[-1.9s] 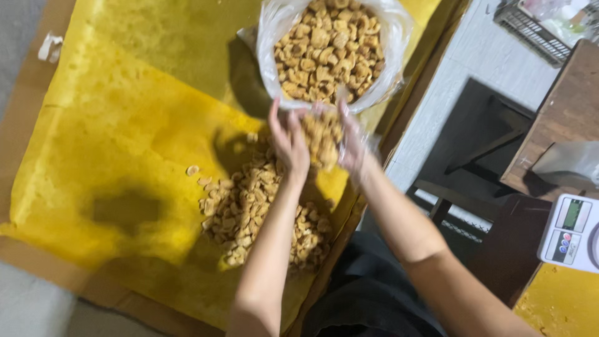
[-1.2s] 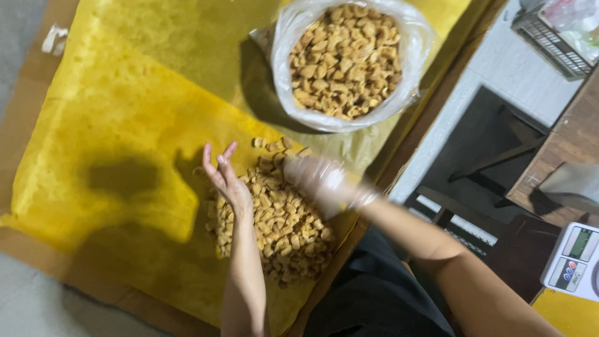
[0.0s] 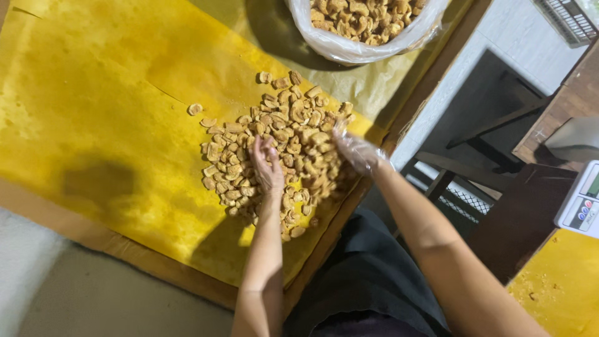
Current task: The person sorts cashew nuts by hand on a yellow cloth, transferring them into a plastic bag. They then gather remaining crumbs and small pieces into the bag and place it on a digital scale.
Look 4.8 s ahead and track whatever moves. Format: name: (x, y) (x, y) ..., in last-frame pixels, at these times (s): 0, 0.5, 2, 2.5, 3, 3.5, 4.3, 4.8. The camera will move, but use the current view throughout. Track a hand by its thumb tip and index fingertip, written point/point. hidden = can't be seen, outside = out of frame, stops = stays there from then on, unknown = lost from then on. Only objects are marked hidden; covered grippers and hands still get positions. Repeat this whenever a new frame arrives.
pile of cashew nuts: (279, 152) (276, 153) (276, 160) (283, 164) (279, 165) (272, 163) (280, 160) (280, 160)
left hand: (271, 149)/(255, 134) (269, 153)/(259, 140) (220, 115)/(209, 103) (236, 133)/(223, 123) (270, 115)/(263, 105) (287, 128)/(279, 115) (244, 103)/(239, 89) (292, 31)/(248, 16)
right hand: (333, 158)/(341, 133) (315, 132)/(300, 137) (279, 113)/(251, 74) (350, 118)/(339, 123) (320, 113)/(315, 112) (318, 124)/(298, 127) outside (421, 1)/(428, 1)

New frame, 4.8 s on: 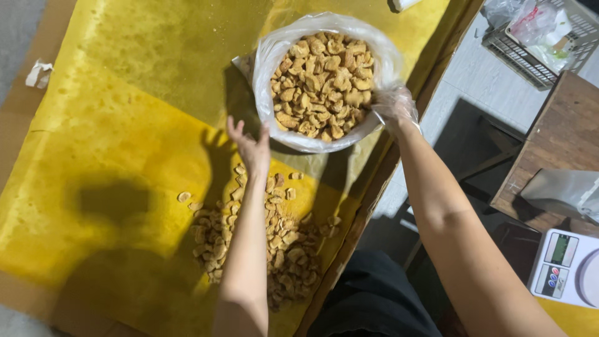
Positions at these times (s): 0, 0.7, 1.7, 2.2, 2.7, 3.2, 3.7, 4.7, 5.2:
pile of cashew nuts: (262, 239) (262, 239) (256, 248) (261, 250) (261, 259) stops
left hand: (265, 124)/(225, 117) (231, 165)/(202, 158) (176, 273)/(180, 248) (193, 289)/(197, 259) (253, 260)/(251, 230) (273, 269)/(265, 238) (324, 276)/(306, 249) (301, 296)/(295, 270) (294, 260)/(256, 239)
right hand: (374, 92)/(381, 89) (348, 150)/(350, 140) (246, 321)/(221, 313) (287, 268)/(269, 239) (310, 219)/(297, 198) (344, 212)/(319, 199) (307, 248)/(294, 214) (282, 264)/(272, 225) (325, 240)/(310, 201)

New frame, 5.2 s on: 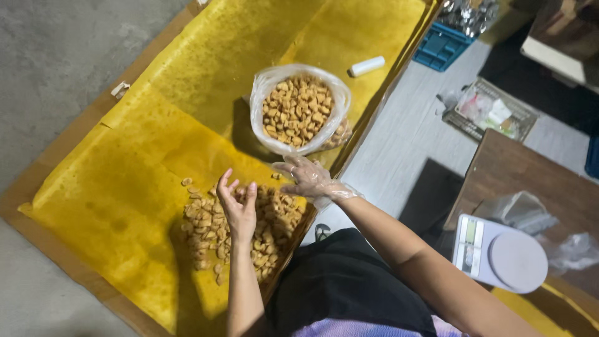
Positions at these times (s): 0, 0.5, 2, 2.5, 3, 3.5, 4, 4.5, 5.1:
pile of cashew nuts: (239, 227) (239, 227) (248, 218) (244, 222) (236, 217) (236, 215) (236, 215) (241, 214) (237, 221)
left hand: (254, 185)/(231, 171) (243, 178)/(236, 165) (226, 216)/(225, 206) (239, 210)/(235, 210) (248, 207)/(249, 205) (261, 157)/(258, 153) (251, 101)/(256, 98) (199, 194)/(196, 189) (199, 208)/(202, 204)
right hand: (282, 191)/(276, 164) (290, 174)/(285, 157) (295, 188)/(296, 177) (288, 192)/(286, 196) (263, 194)/(263, 197) (272, 143)/(270, 145) (315, 87)/(319, 82) (234, 208)/(228, 181) (251, 226)/(246, 206)

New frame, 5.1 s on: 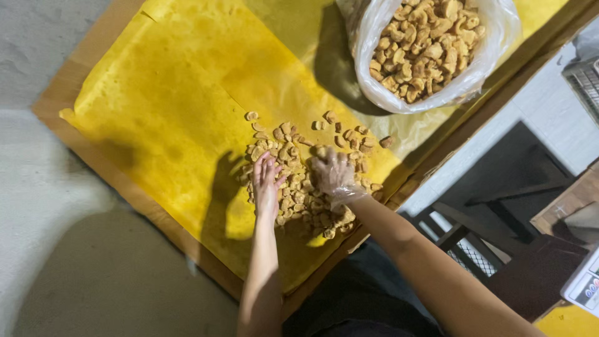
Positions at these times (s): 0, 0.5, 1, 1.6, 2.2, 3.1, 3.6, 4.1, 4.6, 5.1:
left hand: (269, 162)/(268, 153) (318, 141)/(317, 133) (361, 110)/(360, 100) (326, 137)/(325, 125) (304, 168)/(303, 156) (338, 136)/(338, 123) (312, 154)/(313, 142) (309, 169)/(310, 157) (306, 172)/(309, 159) (313, 159)/(314, 146)
right hand: (320, 186)/(315, 160) (329, 180)/(320, 161) (436, 41)/(467, 20) (332, 231)/(318, 191) (322, 228)/(312, 207) (470, 32)/(462, 38) (336, 229)/(338, 185) (339, 248)/(322, 214) (324, 252)/(320, 221) (339, 192)/(336, 178)

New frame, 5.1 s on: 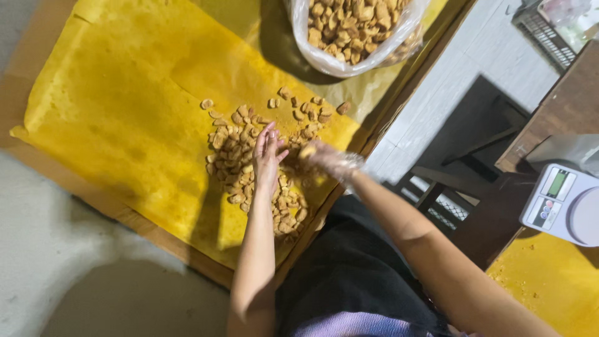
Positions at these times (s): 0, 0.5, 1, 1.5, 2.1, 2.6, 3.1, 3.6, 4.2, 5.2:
left hand: (271, 134)/(272, 122) (272, 119)/(273, 109) (264, 142)/(265, 133) (275, 129)/(275, 118) (273, 121)/(271, 108) (259, 150)/(259, 140) (228, 174)/(228, 161) (233, 169)/(232, 155) (253, 145)/(253, 132) (249, 112)/(248, 100)
right hand: (303, 162)/(299, 150) (369, 33)/(370, 22) (303, 141)/(307, 111) (315, 156)/(310, 143) (366, 32)/(378, 22) (316, 167)/(309, 148) (281, 247)/(257, 235) (298, 230)/(267, 204) (279, 203)/(270, 188) (314, 129)/(303, 132)

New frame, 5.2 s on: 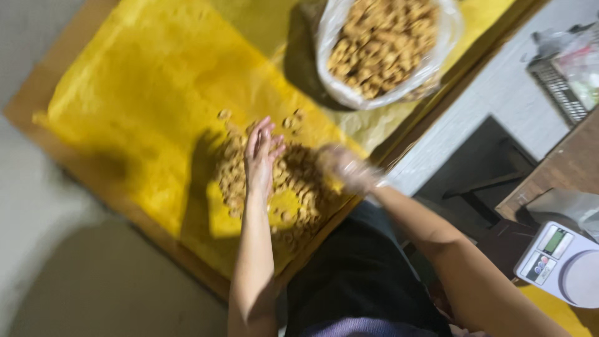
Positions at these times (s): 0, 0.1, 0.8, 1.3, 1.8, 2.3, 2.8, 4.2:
pile of cashew nuts: (273, 176) (273, 176) (263, 172) (261, 169) (276, 168) (282, 170) (282, 170) (296, 174)
left hand: (265, 132)/(266, 119) (254, 140)/(257, 127) (212, 181)/(215, 166) (204, 187)/(206, 173) (234, 169)/(236, 156) (328, 98)/(332, 84) (279, 99)/(280, 89) (213, 165)/(213, 153)
right hand: (324, 153)/(313, 154) (299, 200)/(293, 194) (263, 220)/(239, 207) (251, 223)/(238, 201) (267, 204)/(253, 192) (387, 82)/(395, 53) (335, 103)/(334, 93) (263, 215)/(243, 198)

